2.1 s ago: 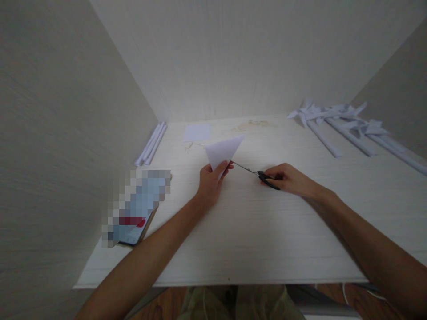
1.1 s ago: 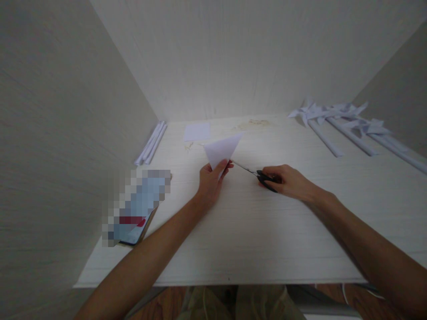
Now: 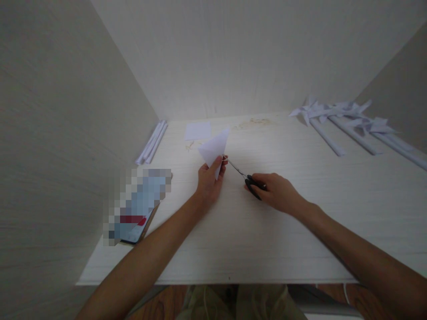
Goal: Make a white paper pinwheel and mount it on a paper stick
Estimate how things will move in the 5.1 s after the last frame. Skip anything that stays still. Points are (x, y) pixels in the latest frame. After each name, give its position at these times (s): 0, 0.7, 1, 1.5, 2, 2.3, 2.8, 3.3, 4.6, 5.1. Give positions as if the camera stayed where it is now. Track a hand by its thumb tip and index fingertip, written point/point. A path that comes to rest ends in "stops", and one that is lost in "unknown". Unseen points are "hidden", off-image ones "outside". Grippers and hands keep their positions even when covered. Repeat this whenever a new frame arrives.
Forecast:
black-handled scissors: (244, 176) (241, 177) (241, 177) (240, 177) (240, 178) (240, 177) (241, 177) (241, 176) (250, 131) (244, 130)
right hand: (247, 185)/(254, 192) (243, 186)/(250, 193) (243, 186)/(250, 193) (243, 185)/(250, 193) (243, 187)/(251, 193) (243, 186)/(251, 193) (246, 186)/(250, 192) (245, 186)/(249, 193) (254, 135)/(259, 134) (252, 132)/(253, 133)

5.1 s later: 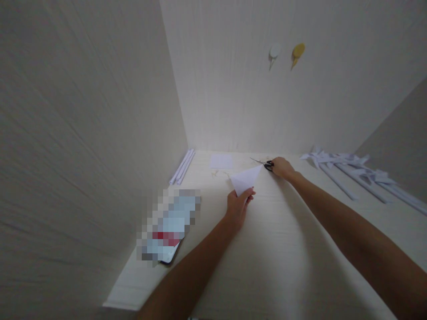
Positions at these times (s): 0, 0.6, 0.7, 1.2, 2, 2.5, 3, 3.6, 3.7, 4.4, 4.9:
white paper square: (245, 180) (246, 180) (246, 180) (255, 184) (271, 197) (279, 200) (281, 200) (282, 199) (282, 199) (275, 197) (272, 197)
left hand: (254, 189)/(252, 188) (254, 190)/(253, 189) (255, 190)/(253, 189) (259, 194)/(260, 199) (269, 202)/(272, 206) (284, 214)/(280, 198) (286, 212)/(283, 199) (284, 211)/(281, 197) (284, 210)/(281, 197) (266, 188)/(269, 202) (259, 186)/(260, 197)
right hand: (271, 166)/(272, 167) (275, 167)/(270, 166) (277, 167)/(271, 166) (276, 195)/(268, 191) (286, 186)/(283, 192) (288, 186)/(281, 190) (287, 186)/(282, 190) (287, 186)/(280, 188) (287, 186)/(279, 188) (288, 193)/(285, 188) (285, 196)/(283, 191)

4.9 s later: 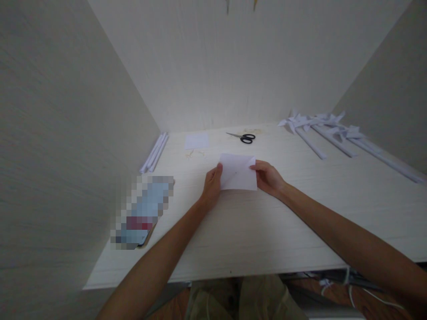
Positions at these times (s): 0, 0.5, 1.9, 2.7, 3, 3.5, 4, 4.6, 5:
left hand: (222, 163)/(228, 174) (222, 164)/(228, 173) (221, 162)/(228, 169) (233, 170)/(232, 166) (234, 172)/(233, 166) (229, 166)/(231, 168) (224, 163)/(226, 171) (234, 171)/(233, 167) (234, 172)/(234, 167)
right hand: (250, 169)/(247, 165) (246, 166)/(244, 164) (246, 166)/(243, 164) (247, 162)/(245, 164) stops

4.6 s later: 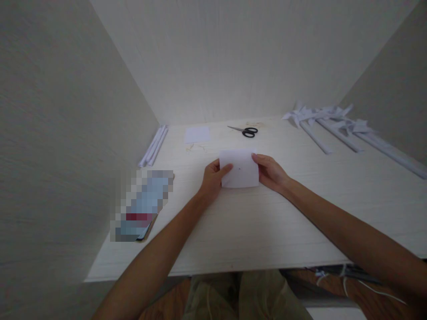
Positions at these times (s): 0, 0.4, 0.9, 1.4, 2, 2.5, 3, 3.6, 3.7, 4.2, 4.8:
white paper square: (240, 169) (240, 169) (238, 170) (238, 169) (236, 168) (229, 159) (235, 162) (246, 159) (245, 159) (243, 160) (225, 148)
black-handled scissors: (244, 131) (244, 131) (244, 131) (244, 131) (243, 131) (252, 134) (271, 152) (279, 153) (277, 154) (275, 155) (263, 166)
left hand: (235, 165)/(234, 161) (235, 166)/(235, 161) (240, 170)/(234, 162) (236, 169)/(233, 163) (234, 168)/(232, 163) (224, 162)/(222, 158) (230, 164)/(229, 159) (228, 163)/(230, 157) (228, 163)/(231, 156) (234, 163)/(237, 161) (216, 154)/(218, 151)
right hand: (250, 156)/(248, 159) (250, 155)/(248, 158) (248, 157)/(247, 160) (251, 140)/(251, 142) (251, 135)/(251, 133) (256, 140)/(260, 141) (259, 164)/(259, 165) (260, 164)/(267, 168) (259, 165)/(267, 169) (258, 166)/(265, 169) (262, 172)/(260, 186)

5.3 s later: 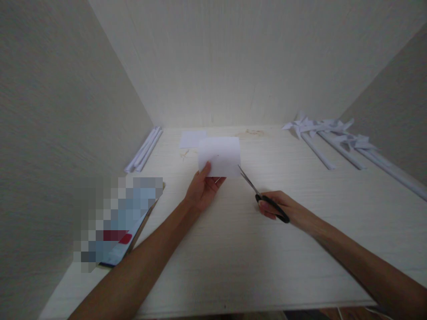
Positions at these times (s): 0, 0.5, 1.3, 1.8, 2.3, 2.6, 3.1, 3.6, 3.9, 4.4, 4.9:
right hand: (258, 202)/(271, 215) (256, 204)/(269, 217) (255, 205)/(269, 216) (255, 206)/(268, 217) (253, 208)/(269, 217) stops

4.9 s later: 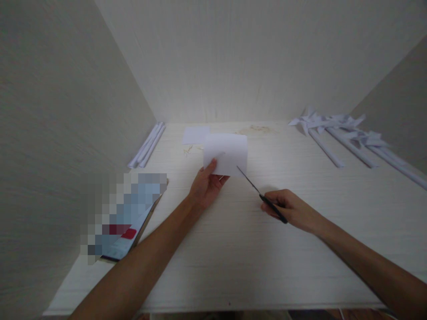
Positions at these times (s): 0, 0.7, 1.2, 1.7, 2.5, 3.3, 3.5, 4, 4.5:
white paper square: (225, 155) (232, 158) (232, 158) (232, 158) (232, 158) (236, 159) stops
left hand: (215, 160)/(218, 157) (223, 163)/(227, 161) (223, 163)/(226, 160) (223, 163)/(226, 160) (223, 163)/(226, 161) (226, 164)/(230, 163) stops

